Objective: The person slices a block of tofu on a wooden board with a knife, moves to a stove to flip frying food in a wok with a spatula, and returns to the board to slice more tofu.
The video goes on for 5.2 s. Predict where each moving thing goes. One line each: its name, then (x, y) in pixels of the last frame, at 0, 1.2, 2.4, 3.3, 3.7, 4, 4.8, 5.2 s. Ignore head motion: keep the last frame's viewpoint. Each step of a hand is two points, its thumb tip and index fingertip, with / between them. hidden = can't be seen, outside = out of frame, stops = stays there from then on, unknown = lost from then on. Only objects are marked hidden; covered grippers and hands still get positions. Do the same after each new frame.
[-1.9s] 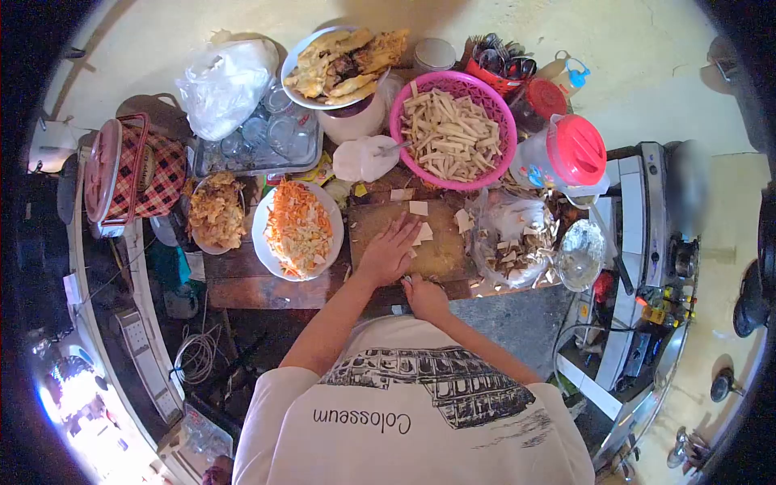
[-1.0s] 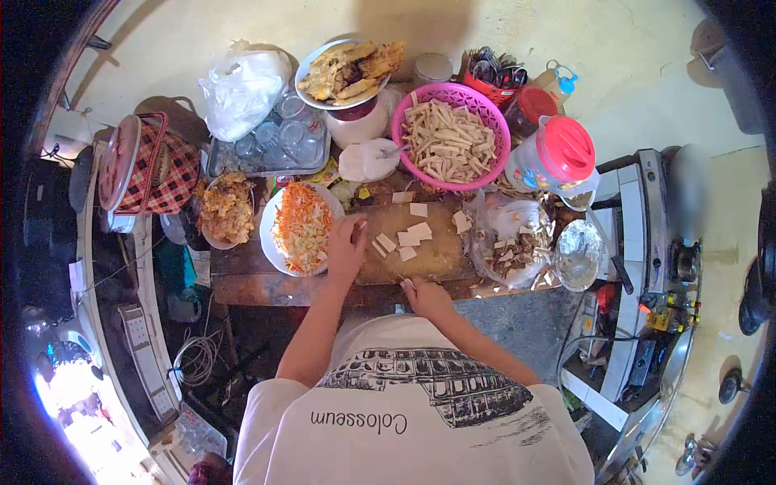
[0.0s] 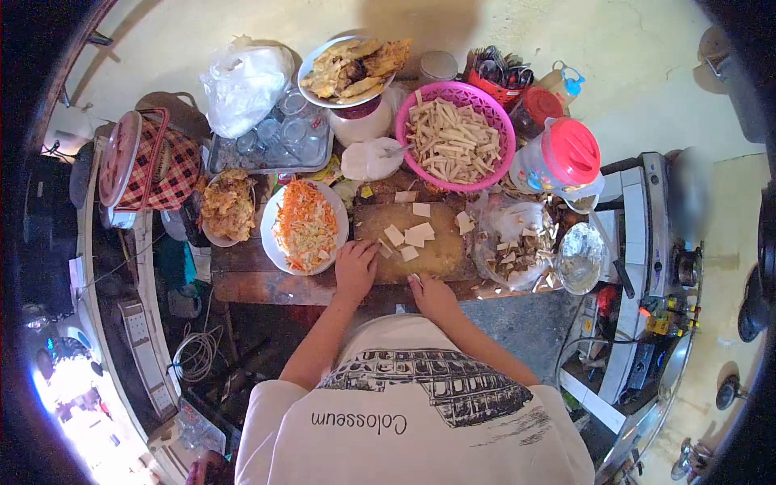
left hand: (375, 260)/(376, 247) (414, 250)/(424, 223) (408, 252)/(407, 226) (376, 247)/(373, 234) (373, 256)/(368, 248) (388, 252)/(385, 234) (417, 250)/(417, 223) (415, 248)/(415, 238)

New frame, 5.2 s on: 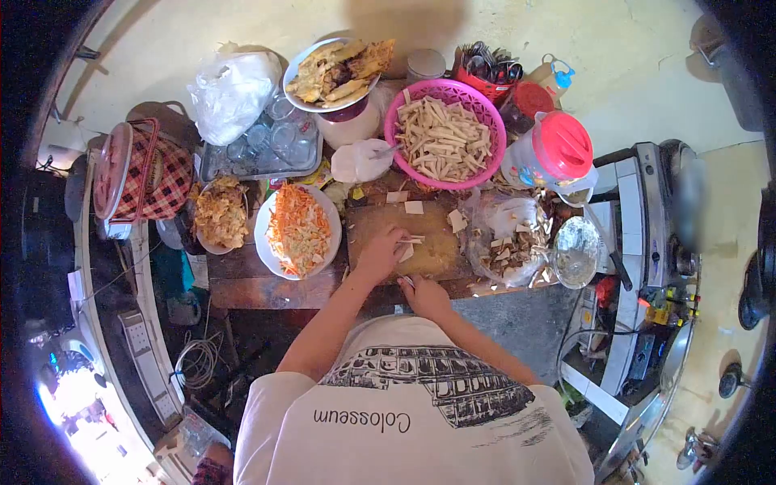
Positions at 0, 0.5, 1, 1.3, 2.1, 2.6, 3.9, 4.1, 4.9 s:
kitchen knife: (399, 276) (394, 261) (398, 258) (398, 256) (398, 258) (398, 260) (398, 264) (405, 273) (409, 273)
pale square tofu slice: (411, 239) (384, 226) (373, 249) (374, 249) (377, 249) (379, 250) (378, 250) hidden hidden
left hand: (408, 248)/(407, 238) (377, 228)/(371, 223) (375, 264)/(371, 238) (372, 265)/(371, 238) (383, 260)/(371, 235) (382, 262)/(372, 236) (385, 257)/(372, 230) (415, 250)/(407, 215) (420, 251)/(425, 217)

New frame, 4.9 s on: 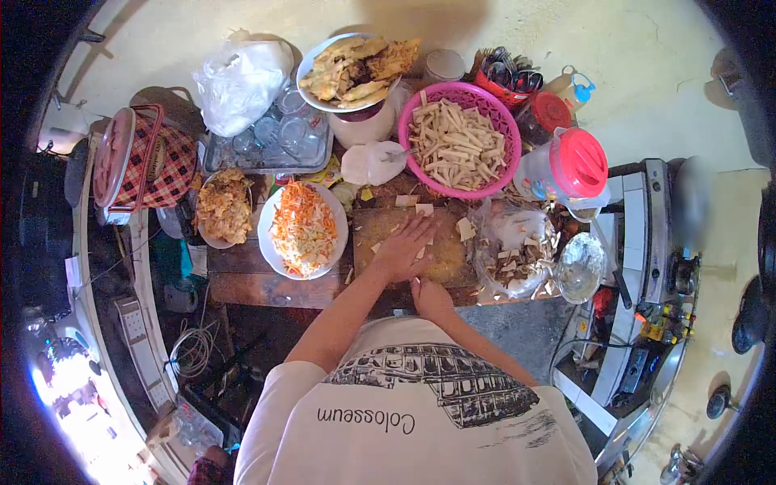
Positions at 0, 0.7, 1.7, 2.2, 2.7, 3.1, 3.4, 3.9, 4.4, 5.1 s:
kitchen knife: (415, 279) (403, 268) (403, 278) (410, 283) (409, 280) (400, 274) (401, 275) (399, 276) (402, 281) (402, 283)
left hand: (428, 259)/(435, 224) (384, 264)/(376, 249) (390, 258)/(382, 238) (422, 259)/(431, 229) (408, 254)/(409, 229) (372, 259)/(366, 249) (376, 257)/(368, 250) (374, 257)/(367, 251) (390, 253)/(381, 232) (406, 257)/(422, 229)

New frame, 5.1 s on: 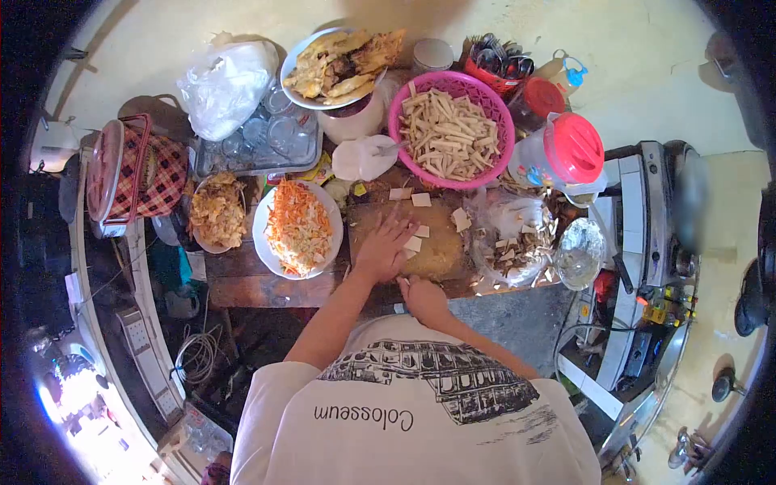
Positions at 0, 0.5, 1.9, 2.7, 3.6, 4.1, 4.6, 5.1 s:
kitchen knife: (400, 278) (401, 274) (407, 266) (408, 266) (408, 268) (409, 268) (410, 269) (401, 261)
thick pale tofu slice: hidden hidden (362, 238) (372, 248) (367, 253) (376, 246) stops
left hand: (403, 251)/(418, 222) (415, 251)/(417, 225) (363, 246)/(349, 234) (377, 263)/(361, 239) (374, 265)/(357, 242) (378, 260)/(367, 244) (376, 260)/(368, 245) (385, 259)/(374, 244)
right hand: (401, 281)/(414, 289) (402, 279)/(413, 287) (409, 276)/(414, 271) (412, 278)/(417, 276) (411, 280)/(418, 278) (413, 279)/(419, 277) (418, 283)/(423, 280) (418, 284)/(423, 282)

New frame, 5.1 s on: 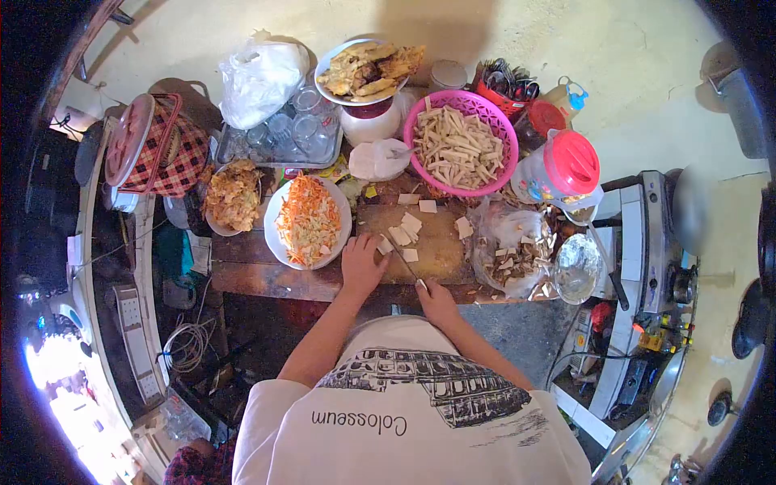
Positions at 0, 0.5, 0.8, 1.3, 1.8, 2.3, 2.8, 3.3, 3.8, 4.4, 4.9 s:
kitchen knife: (404, 261) (399, 259) (399, 260) (409, 276) (407, 277) (401, 264) (397, 264) (403, 276) stops
left hand: (389, 256)/(381, 240) (384, 259)/(379, 241) (385, 259)/(379, 240) (424, 258)/(433, 224) (418, 260)/(432, 225) (384, 256)/(379, 235) (382, 259)/(376, 241) (409, 247)/(410, 219) (416, 253)/(428, 227) (414, 254)/(428, 231) (409, 249)/(417, 224)
right hand: (419, 284)/(423, 284) (411, 276)/(416, 280) (410, 275)/(416, 283) stops

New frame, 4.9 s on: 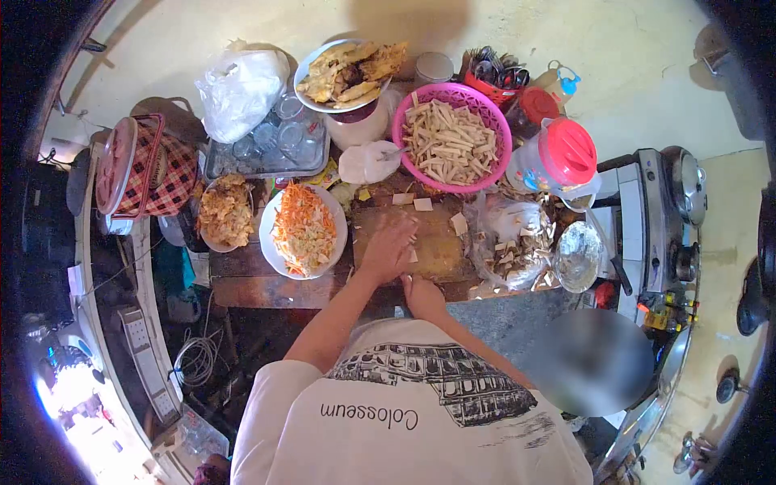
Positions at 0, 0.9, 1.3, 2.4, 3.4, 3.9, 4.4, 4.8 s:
kitchen knife: (404, 275) (396, 269) (403, 265) (389, 263) (397, 278) (399, 279) (400, 263) (434, 256)
left hand: (407, 251)/(413, 225) (378, 263)/(374, 250) (377, 263)/(373, 251) (376, 263)/(371, 254) (407, 260)/(420, 229) (408, 266)/(430, 237) (377, 244)/(375, 223) (394, 257)/(389, 236)
right hand: (404, 278)/(414, 287) (401, 278)/(412, 287) (410, 276)/(419, 283) (401, 279)/(410, 284) (396, 280)/(408, 286) (396, 281)/(407, 286) (408, 275)/(418, 281) (438, 268)/(441, 273)

